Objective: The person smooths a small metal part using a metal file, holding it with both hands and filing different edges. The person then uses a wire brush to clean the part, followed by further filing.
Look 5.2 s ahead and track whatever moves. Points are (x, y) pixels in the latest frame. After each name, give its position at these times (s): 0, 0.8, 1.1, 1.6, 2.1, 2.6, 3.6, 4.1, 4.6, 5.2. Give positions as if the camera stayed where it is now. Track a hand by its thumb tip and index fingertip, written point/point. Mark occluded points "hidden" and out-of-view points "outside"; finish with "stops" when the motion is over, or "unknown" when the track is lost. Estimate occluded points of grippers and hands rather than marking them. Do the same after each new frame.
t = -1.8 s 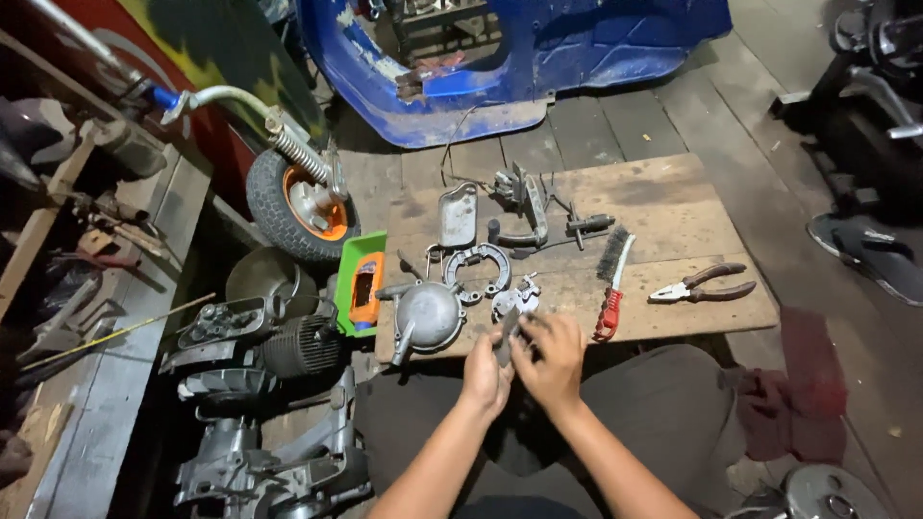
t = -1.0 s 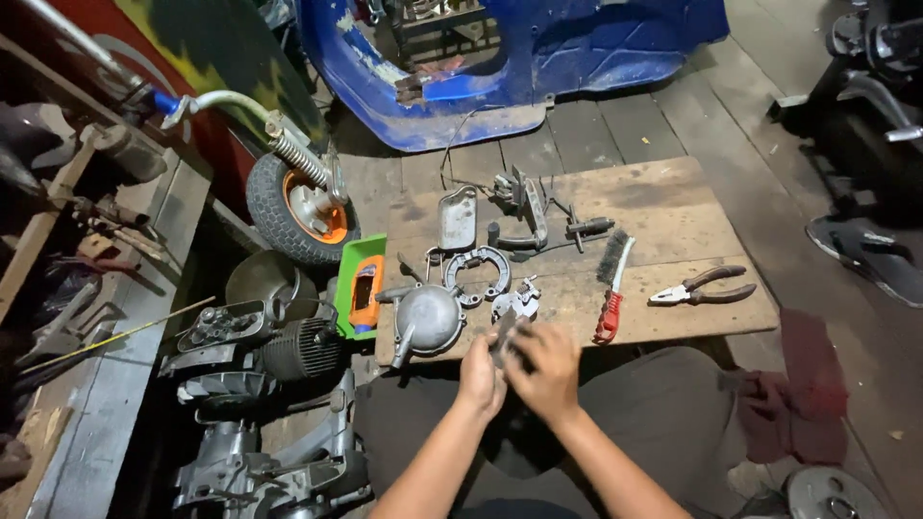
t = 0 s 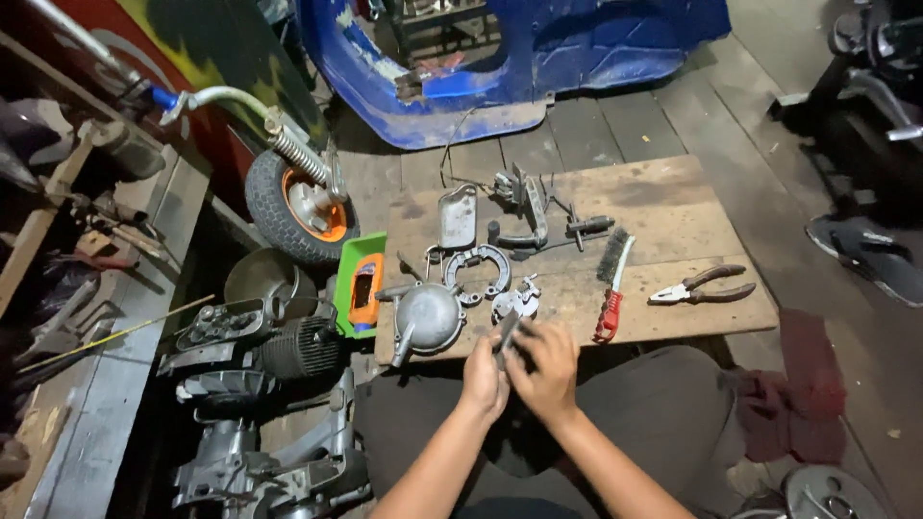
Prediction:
flat grey abrasive file: (506, 330) (505, 334) (507, 332) (504, 335) (507, 333) (517, 332) (521, 352) stops
small dark metal part: (519, 342) (522, 338) (524, 334) (520, 345) (519, 348) (527, 348) (539, 351) (535, 357) (529, 367) (528, 368)
left hand: (498, 338)/(508, 329) (500, 333)/(511, 318) (501, 331)/(512, 323) (496, 330)/(506, 323) (501, 330)/(512, 321) (509, 337)/(520, 326) (508, 350)/(526, 337) (506, 352)/(524, 337) (507, 352)/(523, 350) (512, 352)/(537, 330)
right hand: (504, 345)/(512, 335) (506, 339)/(517, 327) (511, 333)/(520, 322) (505, 349)/(511, 338) (501, 356)/(509, 342) (509, 354)/(518, 342) (526, 359)/(536, 342) (521, 368)/(529, 351) (517, 382)/(523, 359) (517, 382)/(521, 360)

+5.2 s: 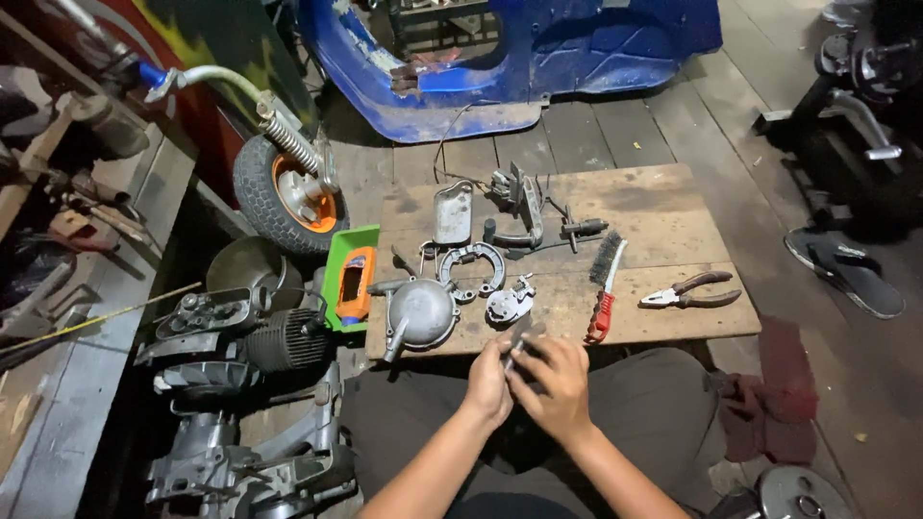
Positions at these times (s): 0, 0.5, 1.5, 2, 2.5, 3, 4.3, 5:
small dark metal part: (521, 360) (537, 342) (525, 357) (527, 356) (531, 347) (531, 359) (534, 352) (528, 361)
right hand: (510, 374)/(515, 353) (525, 350)/(534, 334) (512, 368)/(520, 345) (515, 368)/(519, 349) (519, 360)/(527, 340) (516, 367)/(523, 343) (520, 360)/(531, 338) (513, 375)/(522, 351)

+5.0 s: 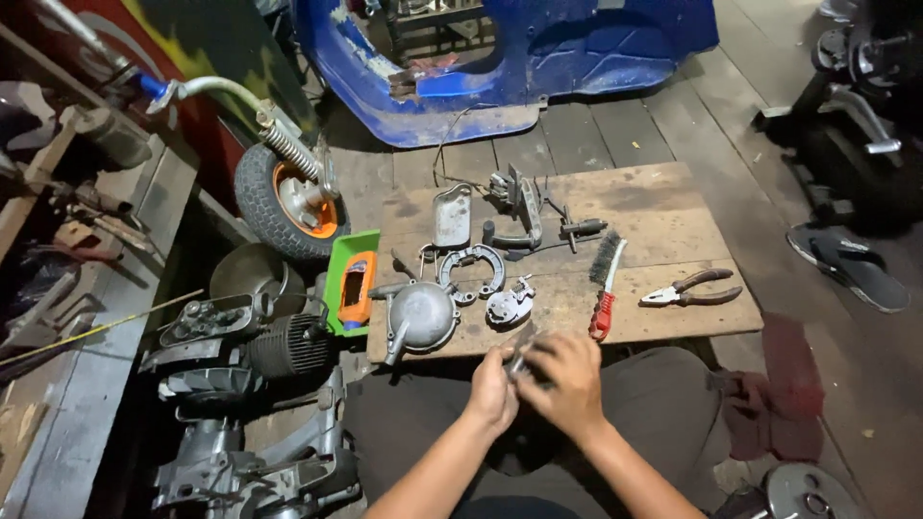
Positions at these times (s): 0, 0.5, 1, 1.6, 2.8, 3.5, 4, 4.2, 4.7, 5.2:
flat grey abrasive file: (521, 346) (523, 346) (522, 350) (521, 348) (519, 346) (520, 349) (516, 348) (511, 324) (524, 310) (528, 309)
small dark metal part: (529, 362) (530, 364) (542, 343) (537, 354) (528, 360) (539, 345) (536, 349) (532, 317) (545, 306) (554, 303)
left hand: (505, 350)/(519, 338) (510, 351)/(528, 342) (508, 353)/(526, 337) (509, 351)/(527, 336) (506, 350)/(524, 338) (506, 351)/(524, 337) (503, 353)/(518, 339) (508, 314)/(511, 305) (524, 303)/(525, 294) (534, 316)/(535, 304)
right hand: (515, 376)/(523, 352) (517, 376)/(527, 350) (530, 354)/(539, 333) (526, 362)/(539, 335) (515, 370)/(526, 348) (526, 356)/(537, 338) (521, 356)/(532, 339) (513, 317)/(525, 308) (532, 312)/(540, 292) (539, 310)/(549, 291)

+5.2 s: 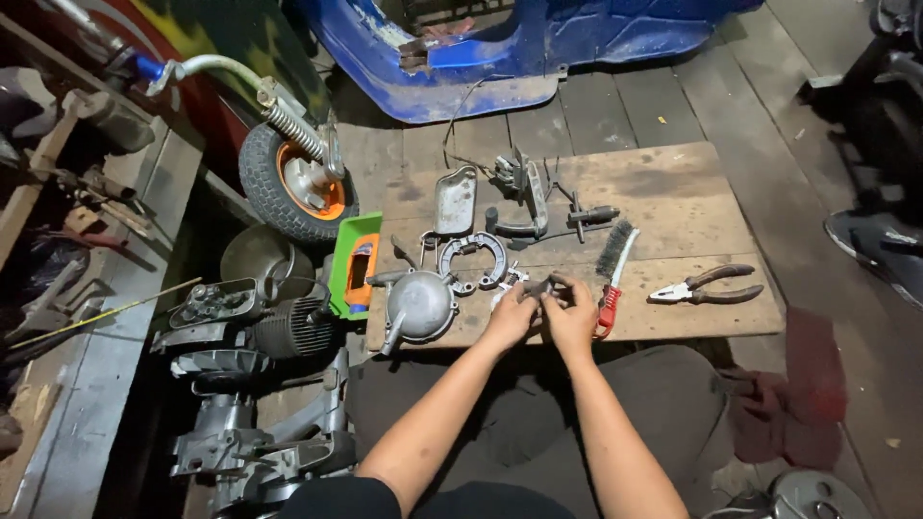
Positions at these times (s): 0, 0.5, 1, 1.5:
small dark metal part: (558, 290) (568, 288) (556, 285) (536, 289)
left hand: (537, 303)/(540, 289) (545, 296)/(536, 291) (517, 285)/(521, 285) (522, 282)/(526, 279)
right hand: (543, 297)/(553, 278) (554, 294)/(572, 275) (545, 289)/(555, 276) (526, 294)/(530, 283)

